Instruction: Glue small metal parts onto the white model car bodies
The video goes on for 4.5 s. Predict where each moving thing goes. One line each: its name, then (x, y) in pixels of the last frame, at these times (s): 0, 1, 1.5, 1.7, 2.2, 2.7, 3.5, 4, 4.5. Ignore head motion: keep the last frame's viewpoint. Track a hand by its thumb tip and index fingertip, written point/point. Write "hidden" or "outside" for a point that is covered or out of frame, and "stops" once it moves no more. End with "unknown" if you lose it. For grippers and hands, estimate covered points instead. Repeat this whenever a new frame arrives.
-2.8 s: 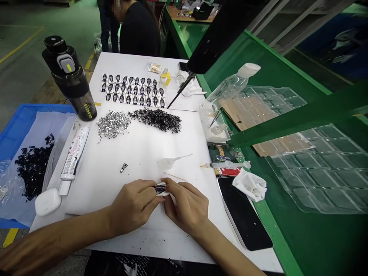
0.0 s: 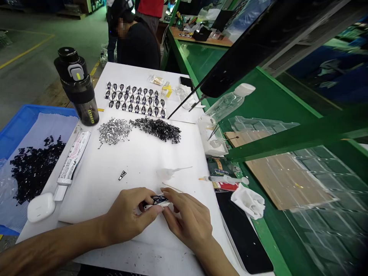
white model car body: (159, 200) (161, 203) (160, 202) (160, 201) (160, 202) (161, 204) (161, 200) (157, 200) (312, 234)
left hand: (160, 207)/(152, 211) (160, 210)/(154, 216) (160, 210)/(153, 214) (160, 210)/(154, 214) (160, 210)/(154, 214) (160, 211)/(157, 215) (159, 206)/(156, 207) (158, 209)/(148, 199) (163, 211)/(159, 197)
right hand: (165, 201)/(162, 194) (167, 204)/(168, 202) (166, 203)/(166, 199) (165, 204)/(166, 201) (165, 202)/(167, 200) (166, 205)/(166, 206) (162, 199)/(165, 194) (165, 210)/(167, 196) (316, 229)/(328, 242)

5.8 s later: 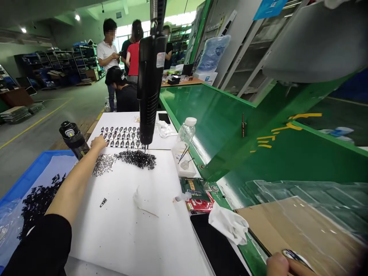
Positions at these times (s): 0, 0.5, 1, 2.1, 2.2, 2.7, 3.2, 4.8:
white model car body: (106, 143) (107, 133) hidden (108, 211) (106, 211) (100, 206) (105, 211) (107, 211)
small translucent glue bottle: (137, 199) (137, 199) hidden hidden hidden hidden hidden (132, 233)
tiny silver metal part: hidden hidden hidden hidden (96, 170) (110, 194) (112, 200) hidden
left hand: (109, 141)/(106, 139) (114, 134)/(111, 132) (114, 225)/(126, 211) (116, 217)/(123, 204) (115, 214)/(122, 203) (103, 194)/(114, 189) (108, 198)/(115, 204) (115, 214)/(117, 197)

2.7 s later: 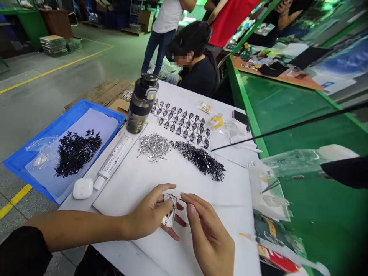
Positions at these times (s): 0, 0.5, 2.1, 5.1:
white model car body: (168, 210) (176, 221) (175, 219) (167, 210)
small translucent glue bottle: hidden hidden outside (212, 205)
left hand: (180, 201)/(178, 190) (183, 207)/(179, 211) (196, 237)/(180, 201) (181, 216)/(177, 201)
right hand: (188, 209)/(180, 199) (183, 211)/(178, 206) (215, 265)/outside (208, 209)/(222, 199)

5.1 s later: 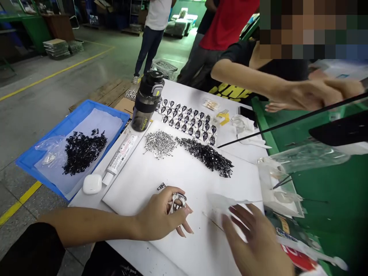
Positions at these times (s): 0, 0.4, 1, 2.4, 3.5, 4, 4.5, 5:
white model car body: (177, 205) (178, 206) (181, 211) (185, 214) (186, 215) (188, 214) (190, 215) (194, 218)
clear syringe with orange tip: (305, 250) (305, 250) (305, 250) (305, 250) (305, 250) (305, 250) (305, 250) outside
thin metal wire: hidden hidden hidden outside (235, 213) (336, 204) hidden hidden
left hand: (192, 210)/(187, 197) (189, 210)/(187, 198) (192, 210)/(189, 200) (198, 214)/(193, 197) (201, 213)/(195, 200) (190, 202)/(197, 194) (192, 203)/(198, 198) (196, 205)/(201, 202)

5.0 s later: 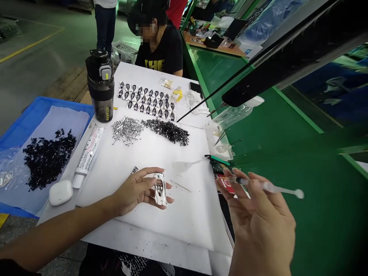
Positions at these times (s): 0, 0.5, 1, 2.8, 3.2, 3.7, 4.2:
clear syringe with orange tip: (262, 185) (207, 180) (197, 182) (264, 217) (250, 202) (202, 190) (203, 190)
right hand: (244, 177)/(245, 176) (234, 163)/(199, 181) (219, 169)/(190, 184) (292, 198)/(230, 188) (270, 185)/(231, 196) (214, 171)/(194, 189) (213, 169)/(192, 190)

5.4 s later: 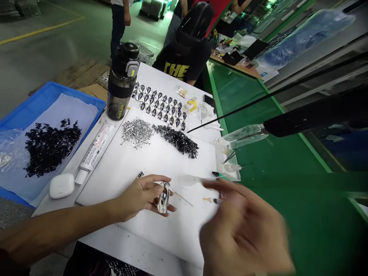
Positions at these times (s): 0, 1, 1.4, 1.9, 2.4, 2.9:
white model car body: (163, 198) (162, 197) (159, 184) (163, 185) (162, 180) (170, 187)
small black car part: hidden (167, 124) (175, 181) (163, 186) (163, 180) (166, 185)
left hand: (168, 185)/(171, 182) (167, 185)/(168, 181) (161, 175)/(159, 165) (164, 178)/(163, 168) (163, 177)/(162, 167) (166, 187)/(162, 168)

